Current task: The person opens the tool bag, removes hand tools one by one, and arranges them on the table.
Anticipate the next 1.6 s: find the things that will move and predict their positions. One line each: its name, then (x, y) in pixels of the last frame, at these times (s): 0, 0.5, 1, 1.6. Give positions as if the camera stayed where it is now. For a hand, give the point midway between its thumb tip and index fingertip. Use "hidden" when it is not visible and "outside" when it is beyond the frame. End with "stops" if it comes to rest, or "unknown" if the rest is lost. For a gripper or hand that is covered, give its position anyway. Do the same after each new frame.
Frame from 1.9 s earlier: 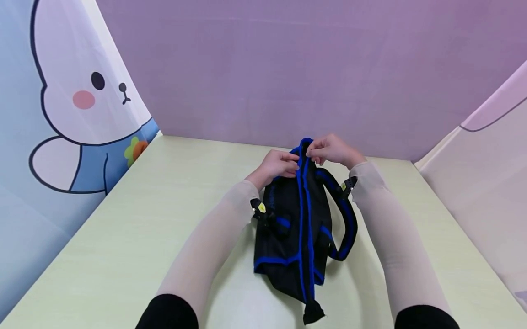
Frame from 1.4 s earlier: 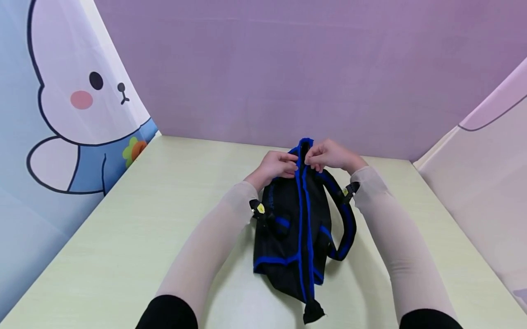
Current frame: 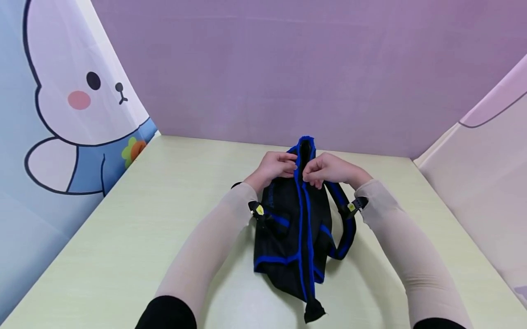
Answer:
right hand: (303, 180) (305, 192) (308, 205) (312, 222)

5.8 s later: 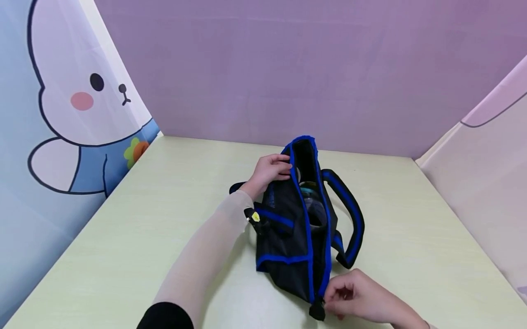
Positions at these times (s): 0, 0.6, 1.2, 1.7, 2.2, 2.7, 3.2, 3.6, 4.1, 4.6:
left hand: (290, 162) (291, 171) (294, 182) (297, 184) (295, 187) (287, 186) (271, 182) (260, 182) (245, 180) (236, 182)
right hand: (327, 310) (335, 250) (324, 200) (313, 195) (316, 198) (327, 200) (340, 201) (346, 204) (353, 207) (356, 211)

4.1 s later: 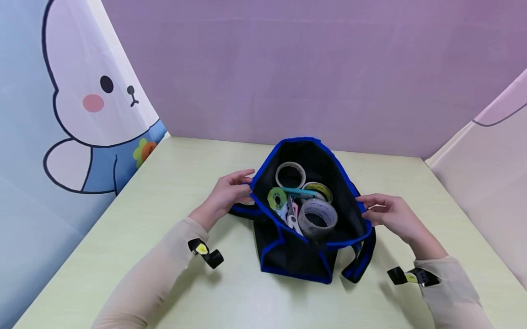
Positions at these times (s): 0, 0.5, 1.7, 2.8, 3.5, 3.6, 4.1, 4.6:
left hand: (251, 180) (242, 182) (250, 194) (249, 208) stops
right hand: (359, 207) (363, 212) (352, 216) (343, 233) (351, 221) (353, 214) (335, 168) (305, 185)

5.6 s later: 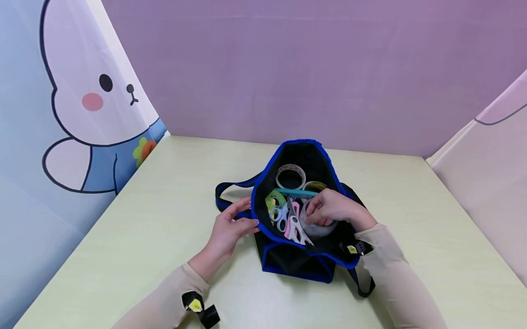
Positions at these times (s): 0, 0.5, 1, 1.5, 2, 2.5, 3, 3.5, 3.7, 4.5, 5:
wide clear tape roll: (318, 219) (318, 219) (317, 216) (318, 200) (333, 182) (353, 169) (379, 167) (383, 178) (378, 182) (369, 187) (369, 187)
right hand: (306, 221) (309, 220) (313, 212) (320, 196) (337, 178) (363, 162) (383, 159) (381, 169) (376, 173) (357, 178) (359, 175)

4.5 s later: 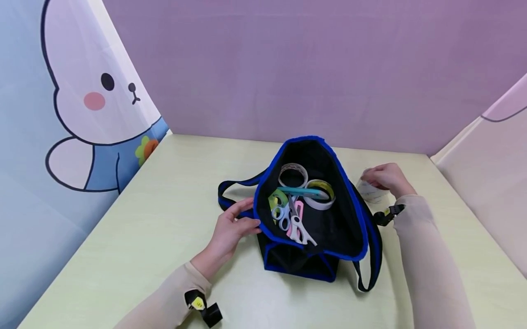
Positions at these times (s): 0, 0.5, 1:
right hand: (360, 177) (363, 174) (370, 159)

